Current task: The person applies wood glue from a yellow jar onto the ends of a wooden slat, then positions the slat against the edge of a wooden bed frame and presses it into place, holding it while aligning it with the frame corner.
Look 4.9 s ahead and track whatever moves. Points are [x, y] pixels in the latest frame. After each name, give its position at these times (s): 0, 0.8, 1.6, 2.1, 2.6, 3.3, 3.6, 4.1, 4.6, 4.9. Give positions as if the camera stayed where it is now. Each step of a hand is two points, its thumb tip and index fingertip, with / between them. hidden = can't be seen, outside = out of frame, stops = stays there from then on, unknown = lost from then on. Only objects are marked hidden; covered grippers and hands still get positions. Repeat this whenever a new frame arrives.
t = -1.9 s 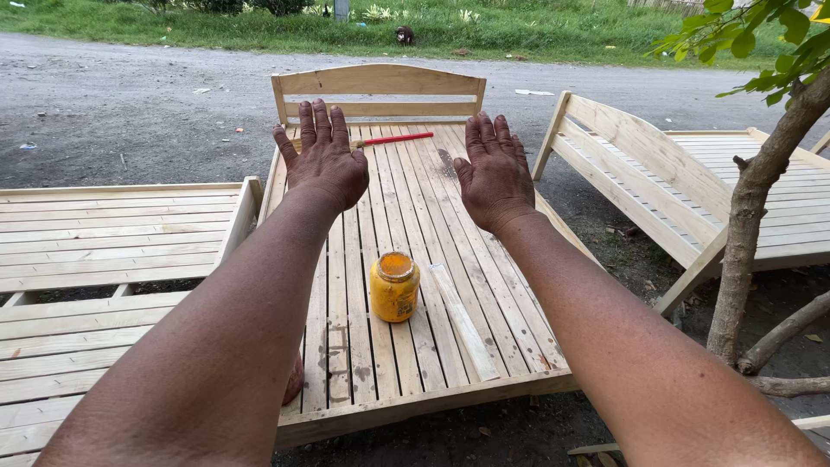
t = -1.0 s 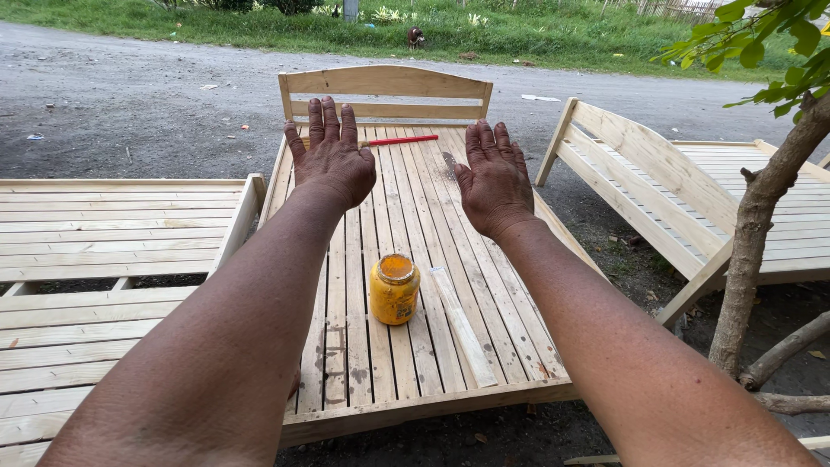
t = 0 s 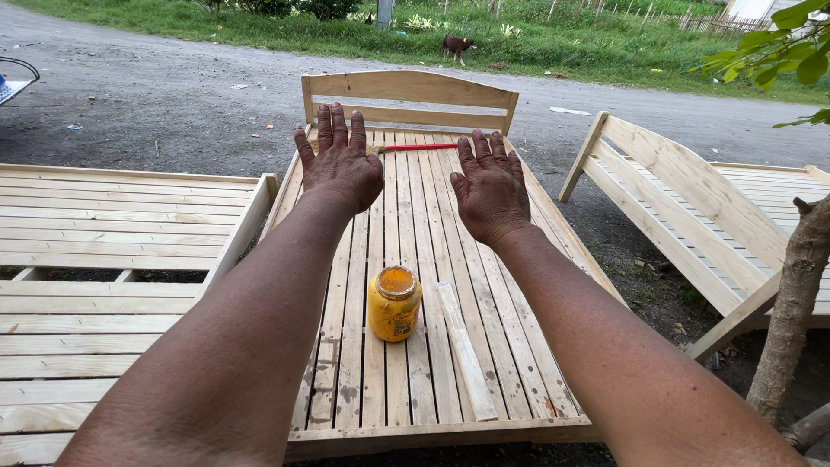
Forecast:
pale wooden slat: [464, 348] [464, 348] [464, 348] [464, 348] [464, 348] [460, 350] [467, 291] [498, 229] [480, 238] [493, 235]
left hand: [381, 135]/[361, 84] [403, 146]/[392, 113] [410, 243]/[395, 227] [446, 271]/[447, 258] [455, 296]/[457, 282] [451, 311]/[452, 294] [463, 301]/[438, 274] [468, 248]/[466, 258] [453, 245]/[451, 259] [451, 233]/[450, 248]
right hand: [442, 160]/[454, 116] [427, 167]/[435, 141] [440, 252]/[435, 241] [454, 305]/[454, 295] [445, 352]/[460, 329] [447, 353]/[466, 343] [454, 305]/[467, 301] [495, 243]/[499, 250] [464, 252]/[457, 226] [478, 267]/[479, 248]

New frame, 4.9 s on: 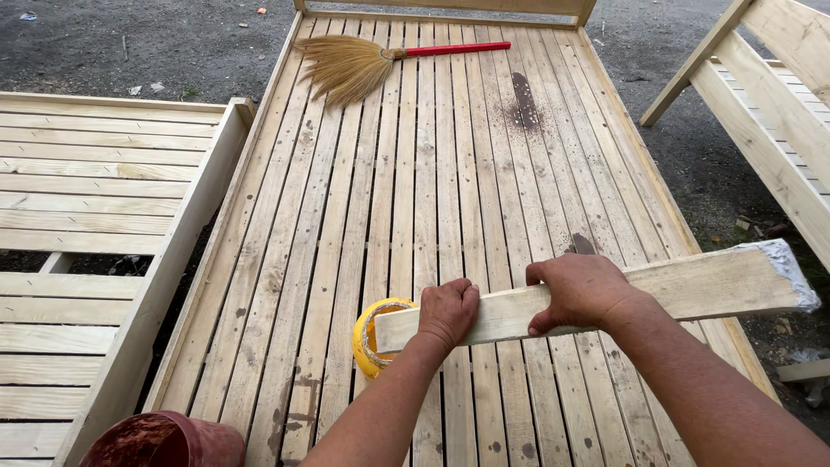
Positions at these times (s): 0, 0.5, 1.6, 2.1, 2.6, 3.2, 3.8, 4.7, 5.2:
pale wooden slat: [571, 305] [547, 294] [491, 337] [494, 348] [505, 365] [516, 385] [533, 398] [497, 402] [499, 372]
yellow wood glue jar: [388, 340] [388, 340] [412, 344] [413, 344] [414, 345] [407, 344] [391, 343] stops
left hand: [487, 267]/[483, 282] [344, 265]/[345, 283] [405, 279]/[393, 293] [425, 288]/[406, 294] [434, 295]/[407, 293] [423, 290]/[387, 284] [343, 280]/[335, 284] [480, 361]/[491, 366] [493, 348]/[471, 331]
right hand: [531, 340]/[535, 289] [494, 322]/[497, 286] [465, 331]/[463, 322] [463, 341]/[462, 326] [461, 359]/[475, 339] [479, 373]/[500, 360] [507, 390]/[533, 373] [509, 423]/[527, 422] [597, 336]/[561, 329]

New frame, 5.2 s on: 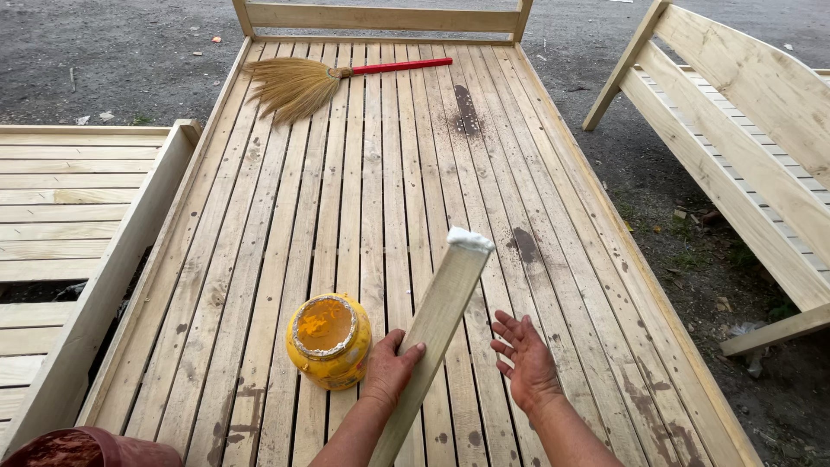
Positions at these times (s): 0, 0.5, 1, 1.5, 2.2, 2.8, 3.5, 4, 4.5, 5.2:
pale wooden slat: [421, 353] [396, 362] [393, 362] [406, 365] [419, 358] [423, 353] [414, 349] [409, 351] [423, 349] [419, 349]
left hand: [427, 336]/[409, 324] [400, 350]/[389, 341] [398, 354]/[391, 351] [408, 357]/[390, 351] [418, 356]/[399, 354] [421, 351]/[398, 348] [412, 349]/[399, 350] [408, 353]/[396, 353] [420, 351]/[410, 352] [418, 349]/[401, 350]
right hand: [527, 317]/[498, 316] [516, 279]/[476, 276] [503, 275]/[467, 276] [481, 275]/[460, 279] [496, 341]/[482, 332] [495, 344]/[476, 330] [492, 343]/[475, 333] [541, 358]/[530, 346] [542, 360]/[529, 348] [548, 359]/[531, 338]

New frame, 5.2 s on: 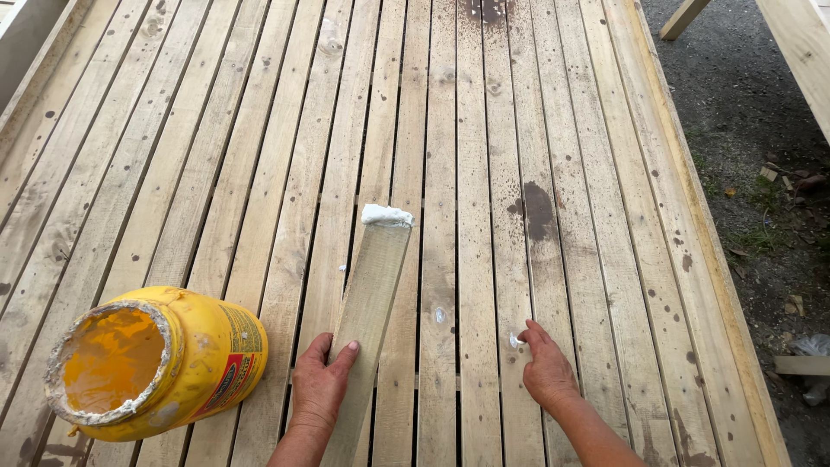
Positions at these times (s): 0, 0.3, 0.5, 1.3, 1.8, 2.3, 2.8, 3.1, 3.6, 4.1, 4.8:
pale wooden slat: [361, 340] [358, 340] [357, 337] [359, 330] [343, 334] [329, 340] [321, 356] [290, 357] [271, 355] [261, 345] [268, 334]
left hand: [356, 344]/[338, 336] [351, 345]/[334, 338] [351, 341]/[331, 333] [352, 334]/[340, 332] [338, 339]/[324, 338] [323, 346]/[309, 345] [315, 357]/[293, 352] [287, 357]/[267, 355] [265, 357]/[243, 354] [249, 351]/[227, 350] [258, 344]/[240, 342]
right hand: [540, 367]/[523, 333] [544, 385]/[516, 332] [547, 389]/[516, 338] [538, 374]/[513, 323] [477, 335]/[449, 284] [487, 351]/[447, 304] [479, 326]/[456, 286] [424, 318]/[404, 268] [365, 311]/[343, 260] [363, 303]/[330, 260] [371, 292]/[346, 267]

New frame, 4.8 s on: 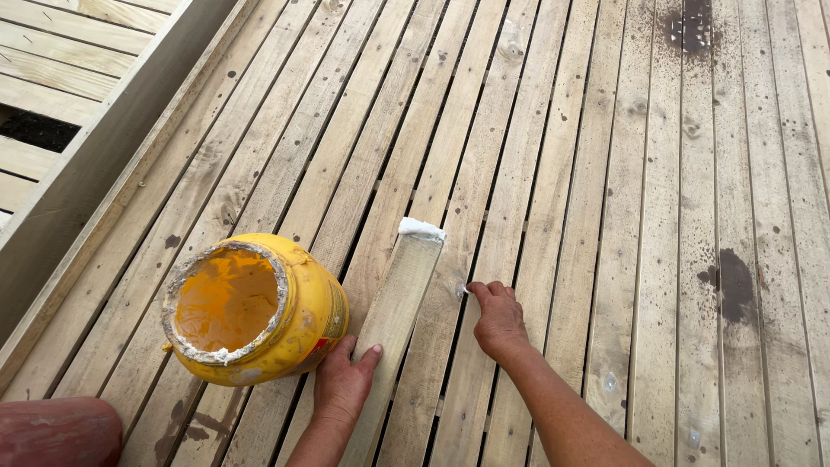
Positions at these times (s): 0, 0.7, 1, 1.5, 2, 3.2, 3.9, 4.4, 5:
pale wooden slat: [385, 337] [394, 334] [396, 330] [400, 326] [400, 325] [401, 321] [400, 316] [398, 321] [411, 352]
left hand: [378, 347]/[354, 338] [389, 343]/[368, 334] [391, 340]/[367, 330] [396, 337]/[375, 331] [395, 335]/[375, 330] [397, 332]/[375, 324] [395, 328]/[377, 323] [394, 329]/[375, 325] [409, 354]/[387, 346]
right hand: [496, 320]/[472, 286] [493, 320]/[467, 288] [491, 323]/[458, 298] [486, 331]/[478, 278] [476, 323]/[468, 296] [494, 323]/[469, 273] [494, 319]/[459, 269] [496, 321]/[462, 271] [530, 401]/[520, 335]

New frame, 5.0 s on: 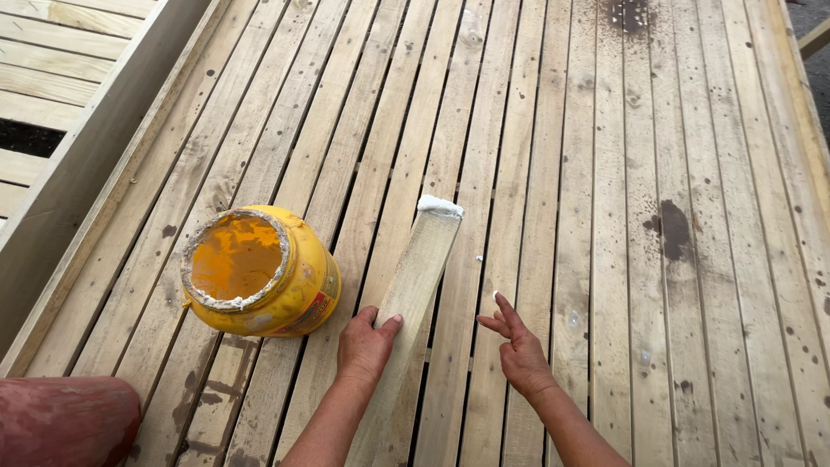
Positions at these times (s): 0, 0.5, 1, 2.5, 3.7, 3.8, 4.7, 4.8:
pale wooden slat: [401, 317] [454, 373] [500, 439] [505, 447] outside outside outside outside
left hand: [398, 317]/[379, 314] [450, 377]/[433, 365] [498, 446]/[475, 428] [510, 452]/[487, 435] outside outside outside/[489, 461] outside/[490, 461]
right hand: [510, 352]/[497, 294] [601, 443]/[591, 393] outside outside/[563, 465] outside outside outside/[555, 463] outside/[555, 456]

